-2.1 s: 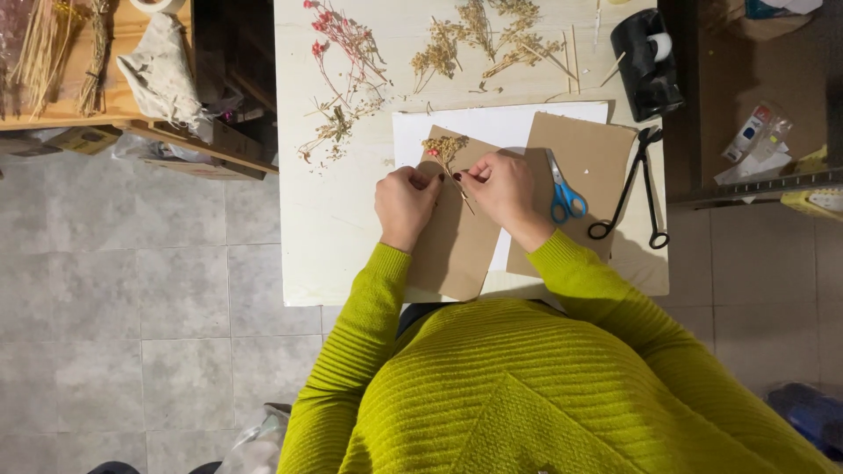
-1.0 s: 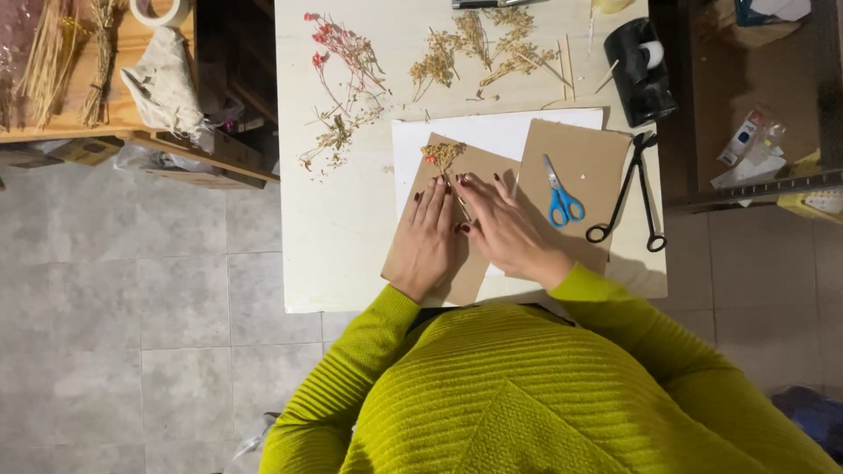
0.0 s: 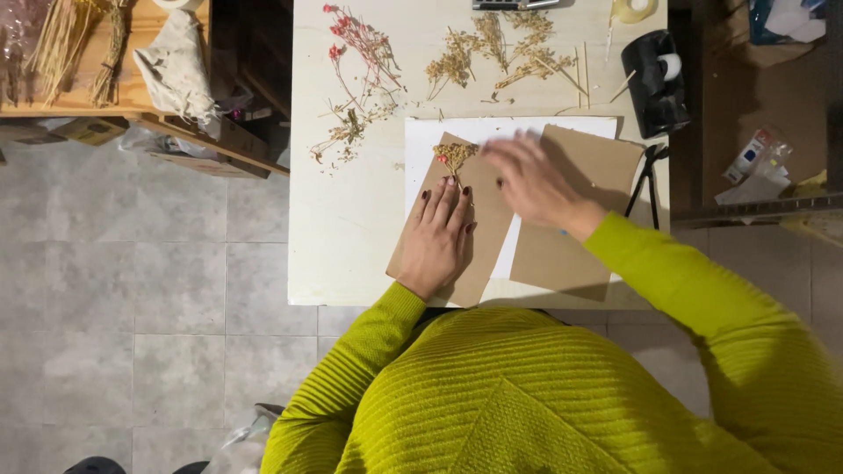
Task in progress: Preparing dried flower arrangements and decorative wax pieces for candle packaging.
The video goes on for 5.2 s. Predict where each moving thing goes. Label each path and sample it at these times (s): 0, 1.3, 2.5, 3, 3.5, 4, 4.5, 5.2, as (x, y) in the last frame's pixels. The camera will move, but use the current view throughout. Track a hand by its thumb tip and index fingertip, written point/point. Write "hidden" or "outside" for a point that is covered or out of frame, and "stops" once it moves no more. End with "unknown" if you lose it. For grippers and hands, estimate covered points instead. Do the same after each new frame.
left hand: (469, 224)/(463, 189) (458, 247)/(433, 202) outside outside outside outside outside outside
right hand: (504, 174)/(486, 150) (512, 148)/(504, 124) (42, 216)/(38, 218) outside outside outside outside outside

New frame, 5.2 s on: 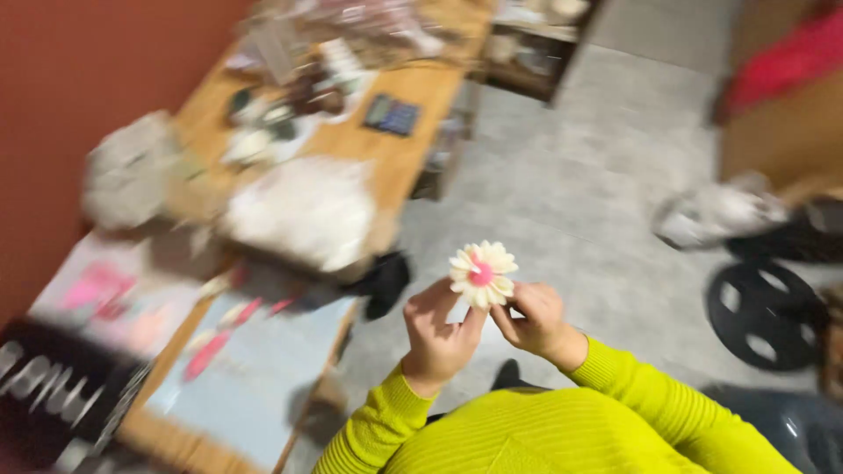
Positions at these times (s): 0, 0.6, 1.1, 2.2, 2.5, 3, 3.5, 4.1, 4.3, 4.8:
white wax daisy with pink center on a stick: (482, 274) outside outside outside outside outside outside outside outside outside
left hand: (486, 293)/(481, 275) outside outside outside outside outside outside outside outside outside
right hand: (490, 299)/(499, 297) (829, 126)/outside outside outside outside outside outside outside outside outside

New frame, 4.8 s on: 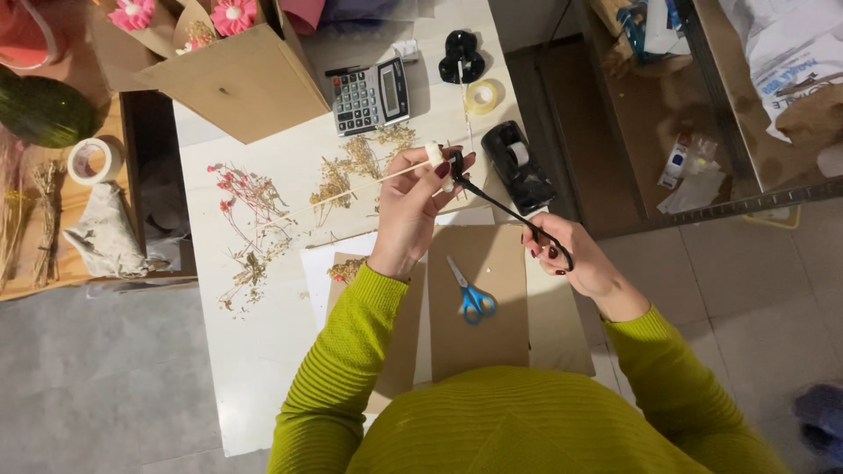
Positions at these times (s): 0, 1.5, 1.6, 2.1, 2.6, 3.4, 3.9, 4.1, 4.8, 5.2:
right hand: (540, 256)/(526, 241) (528, 245)/(522, 237) (533, 242)/(522, 234) (527, 240)/(525, 237) (526, 239)/(536, 238) (527, 229)/(516, 240) (528, 243)/(522, 238) (528, 246)/(522, 237) (530, 248)/(525, 240) (522, 246)/(520, 240)

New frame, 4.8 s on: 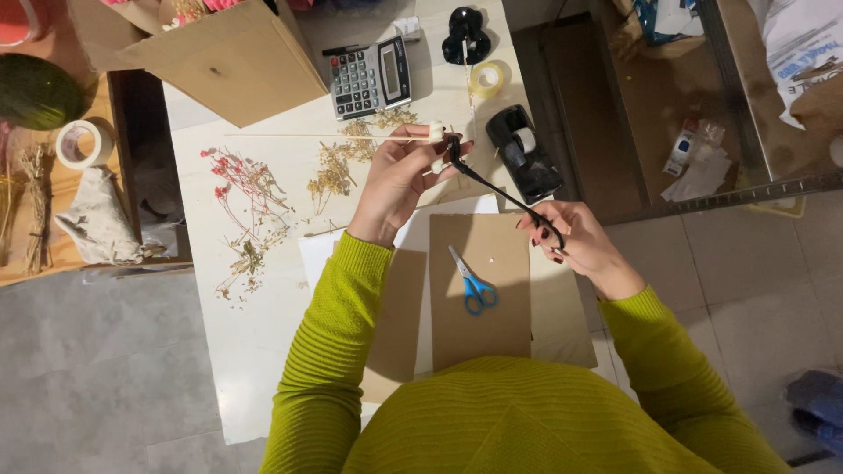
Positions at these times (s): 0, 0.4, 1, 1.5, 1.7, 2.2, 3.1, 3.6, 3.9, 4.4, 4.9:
white wax daisy with pink center on a stick: (436, 136) (433, 135) (420, 206) (433, 326) (446, 333) (379, 245) (314, 172) (322, 163) (334, 153) (278, 252) (334, 316)
black metal wick trimmer: (502, 194) (499, 192) (528, 173) (522, 177) (537, 181) (370, 165) (456, 225) (452, 223) (453, 221) (569, 285) (552, 287)
thin wooden stick offcut: hidden hidden hidden hidden hidden hidden (460, 179) (459, 181) (490, 180) stops
left hand: (436, 146)/(431, 131) (434, 145)/(429, 130) (440, 226)/(422, 166) (459, 302)/(430, 269) (359, 309)/(366, 256) (387, 294)/(408, 282) (384, 171)/(390, 174) (387, 162)/(394, 168) (392, 158)/(399, 167) (331, 283)/(337, 287) (366, 348)/(382, 340)
right hand: (537, 239)/(531, 230) (528, 236)/(526, 230) (514, 217)/(508, 217) (456, 299)/(472, 258) (481, 310)/(484, 256) (459, 261)/(447, 177) (478, 259)/(484, 269) (469, 250)/(479, 267) (468, 248)/(476, 264) (582, 333)/(585, 318) (528, 357)/(523, 341)

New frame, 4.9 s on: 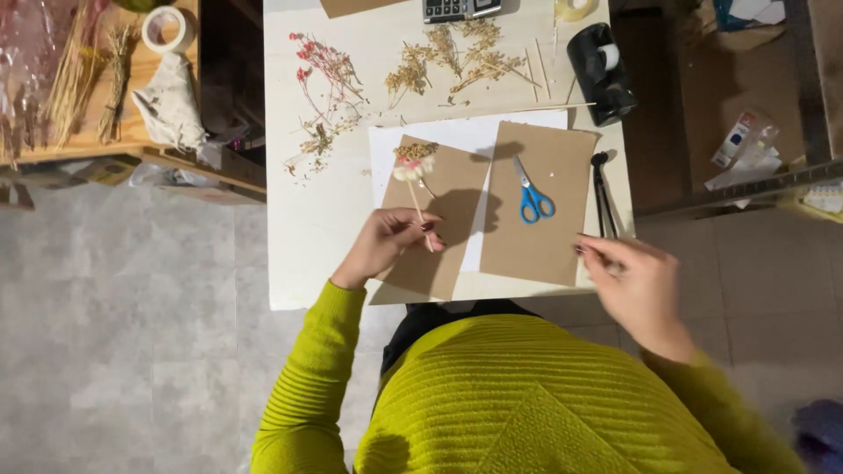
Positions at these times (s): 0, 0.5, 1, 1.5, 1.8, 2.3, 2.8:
white wax daisy with pink center on a stick: (412, 166) (411, 212) (444, 180) (399, 169) (402, 167) (402, 168) (418, 161)
left hand: (424, 226)/(438, 223) (412, 243)/(421, 236) (396, 230)/(397, 217) (392, 226)/(397, 211) (392, 229)/(398, 214) (389, 218)/(391, 208) (513, 182)/(515, 178)
right hand: (581, 251)/(578, 235) (423, 239)/(422, 222) (453, 213)/(453, 200) (426, 198)/(427, 197) (428, 198)/(428, 195) (433, 199)/(438, 196) (659, 92)/(656, 84)

